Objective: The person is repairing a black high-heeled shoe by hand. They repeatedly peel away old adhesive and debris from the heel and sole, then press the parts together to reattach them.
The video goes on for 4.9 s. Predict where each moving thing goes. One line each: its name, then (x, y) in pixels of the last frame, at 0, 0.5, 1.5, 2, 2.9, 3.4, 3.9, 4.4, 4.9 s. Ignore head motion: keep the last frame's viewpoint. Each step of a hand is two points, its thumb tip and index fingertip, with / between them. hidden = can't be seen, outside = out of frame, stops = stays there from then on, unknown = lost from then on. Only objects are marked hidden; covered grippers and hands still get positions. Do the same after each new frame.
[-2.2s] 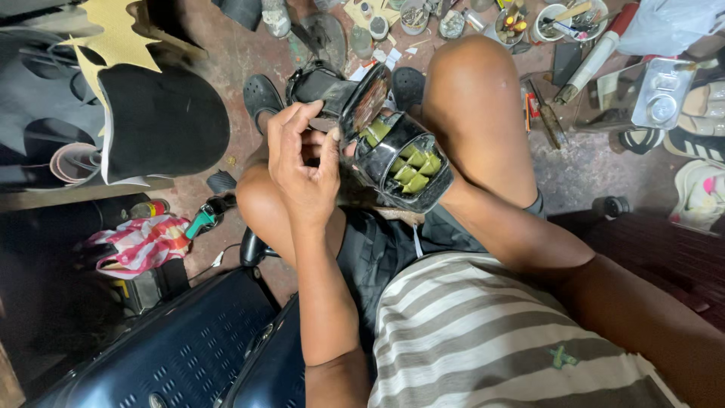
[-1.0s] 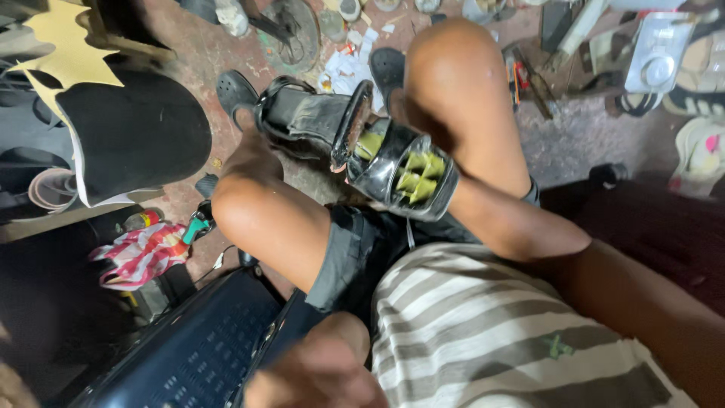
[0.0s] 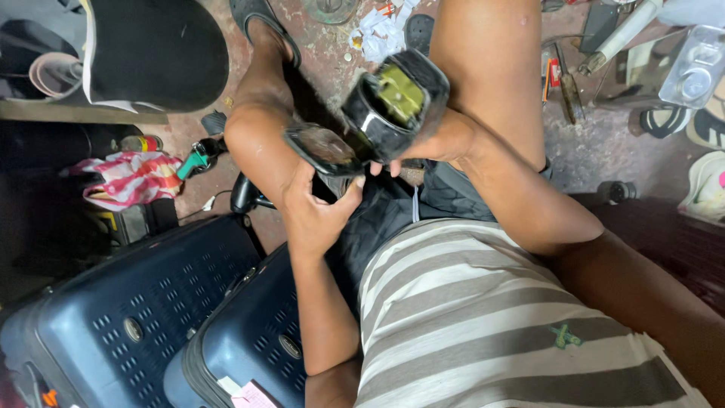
black high-heeled platform shoe: (368, 130) (344, 138) (364, 217) (384, 200) (370, 190) (373, 186) (363, 185) (392, 163) (417, 149)
left hand: (356, 179)/(336, 157) (370, 186)/(339, 174) (269, 207)/(328, 144) (302, 169)/(343, 131) (323, 168)/(353, 135) (324, 158)/(358, 126) (319, 158)/(341, 121) (384, 114)/(386, 89) (418, 103)/(419, 81)
right hand: (393, 157)/(370, 91) (392, 125)/(357, 130) (377, 160)/(344, 169) (418, 170)/(424, 193) (381, 169)/(383, 160) (390, 158)/(391, 148) (426, 133)/(396, 118) (435, 129)/(415, 116) (436, 141)/(425, 129)

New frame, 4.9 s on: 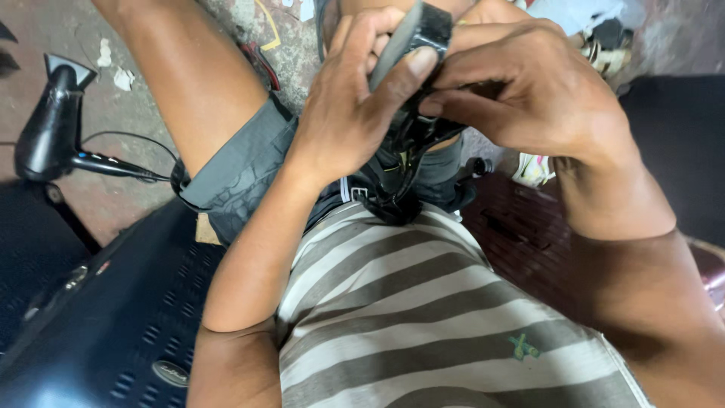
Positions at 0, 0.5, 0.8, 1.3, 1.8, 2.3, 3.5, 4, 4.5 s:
black high-heeled platform shoe: (408, 119) (407, 114) (407, 116) (408, 112) (402, 118) (433, 128) (437, 139) (403, 139) (387, 146)
left hand: (424, 58)/(411, 27) (395, 58)/(405, 27) (380, 46)/(396, 16) (383, 57)/(392, 30) (354, 61)/(375, 33) (385, 107)/(404, 49) (403, 119)/(394, 47) (370, 86)/(379, 48) (371, 170)/(347, 137)
right hand: (436, 113)/(428, 95) (426, 108)/(429, 98) (434, 102)/(438, 93) (452, 66)/(455, 84) (464, 46)/(455, 27) (583, 68)/(545, 93) (492, 173)/(509, 168) (466, 127)/(462, 125) (450, 126)/(441, 118)

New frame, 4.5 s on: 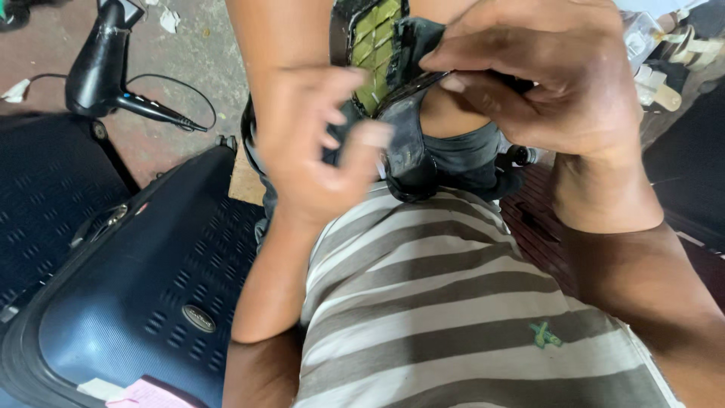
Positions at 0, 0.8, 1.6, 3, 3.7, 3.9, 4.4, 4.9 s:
black high-heeled platform shoe: (394, 93) (386, 94) (399, 74) (393, 140) (359, 149) (360, 154) (373, 191) (352, 187)
left hand: (373, 115)/(351, 76) (383, 116)/(365, 90) (416, 99)/(403, 73) (327, 107)/(384, 84) (309, 108)/(340, 90) (313, 93)/(332, 97) (343, 161)/(372, 117) (329, 95)/(359, 105)
right hand: (465, 77)/(454, 63) (475, 98)/(457, 76) (476, 105)/(510, 53) (465, 185)/(442, 114) (424, 189)/(395, 154) (425, 192)/(399, 158) (437, 206)/(399, 167) (416, 216)/(388, 184)

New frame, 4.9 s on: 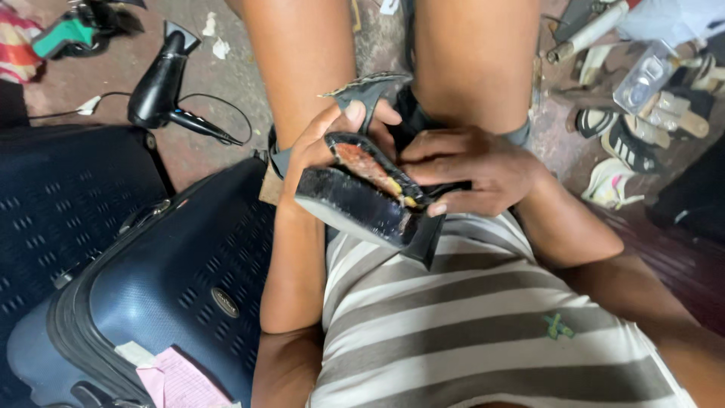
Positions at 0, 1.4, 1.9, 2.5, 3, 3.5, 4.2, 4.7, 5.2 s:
black high-heeled platform shoe: (374, 190) (377, 180) (364, 164) (354, 172) (362, 168) (355, 156) (346, 129) (343, 122) (345, 106)
left hand: (357, 109)/(383, 120) (336, 114)/(295, 138) (295, 133)/(299, 122) (365, 176)/(281, 117) (359, 181)/(295, 137) (330, 157)/(232, 95) (343, 147)/(218, 107) (347, 133)/(209, 92) (321, 103)/(226, 73)
right hand: (432, 219)/(406, 187) (410, 177)/(397, 171) (398, 161)/(387, 152) (395, 167)/(382, 155) (403, 165)/(369, 130) (405, 148)/(385, 123) (401, 135)/(390, 99) (403, 120)/(376, 99) (397, 122)/(364, 96)

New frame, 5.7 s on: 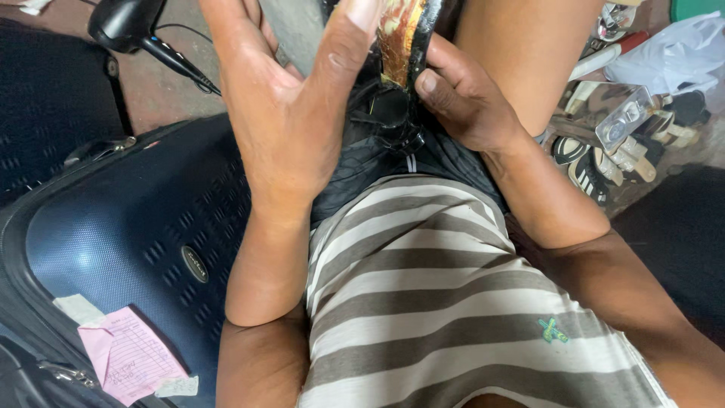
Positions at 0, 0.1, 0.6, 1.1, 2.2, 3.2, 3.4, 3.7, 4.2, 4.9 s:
black high-heeled platform shoe: (379, 62) (380, 60) (364, 46) (357, 63) (354, 65) (353, 85) (354, 86) (352, 86) (353, 87) (359, 92)
left hand: (361, 15)/outside (361, 17)/outside (287, 13)/outside (287, 35)/outside (324, 50)/outside (324, 55)/outside (336, 66)/outside (343, 71)/outside (339, 88)/outside (352, 57)/(357, 21)
right hand: (423, 80)/(384, 37) (420, 83)/(384, 38) outside outside (465, 18)/outside (438, 61)/(423, 58) (428, 32)/(422, 37) (423, 43)/(416, 30) (419, 46)/(415, 32) (408, 47)/(390, 39)

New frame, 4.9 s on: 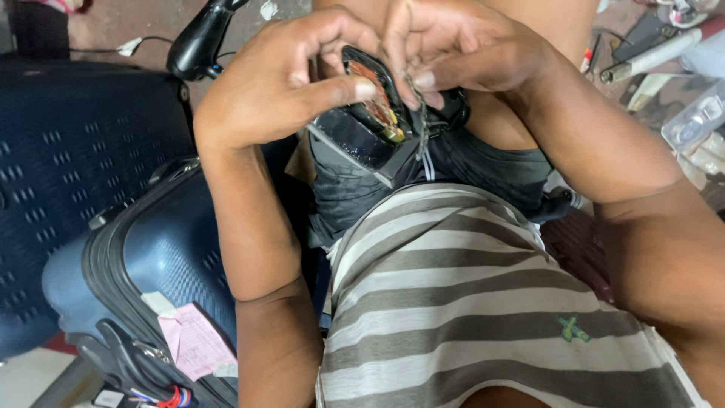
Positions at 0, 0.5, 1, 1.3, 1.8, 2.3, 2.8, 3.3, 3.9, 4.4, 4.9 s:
black high-heeled platform shoe: (376, 119) (378, 98) (386, 113) (409, 158) (409, 173) (426, 181) (426, 199) (431, 199) (430, 192) (431, 186) (431, 186)
left hand: (369, 88)/(372, 52) (355, 42)/(357, 42) (325, 64)/(331, 69) (338, 139)/(354, 129) (348, 159)/(356, 150) (366, 180)/(391, 149) (387, 234)/(386, 163) (384, 236)/(387, 162) (383, 218)/(382, 151) (393, 186)/(384, 172) (396, 190)/(392, 180)
right hand: (422, 74)/(405, 67) (429, 40)/(434, 27) (430, 95)/(432, 81) (451, 123)/(449, 109) (462, 147)/(454, 133) (471, 154)/(456, 147) (458, 172)/(438, 159) (458, 172)/(439, 159) (464, 157)/(443, 146) (463, 164)/(445, 152) (457, 143)/(451, 125)

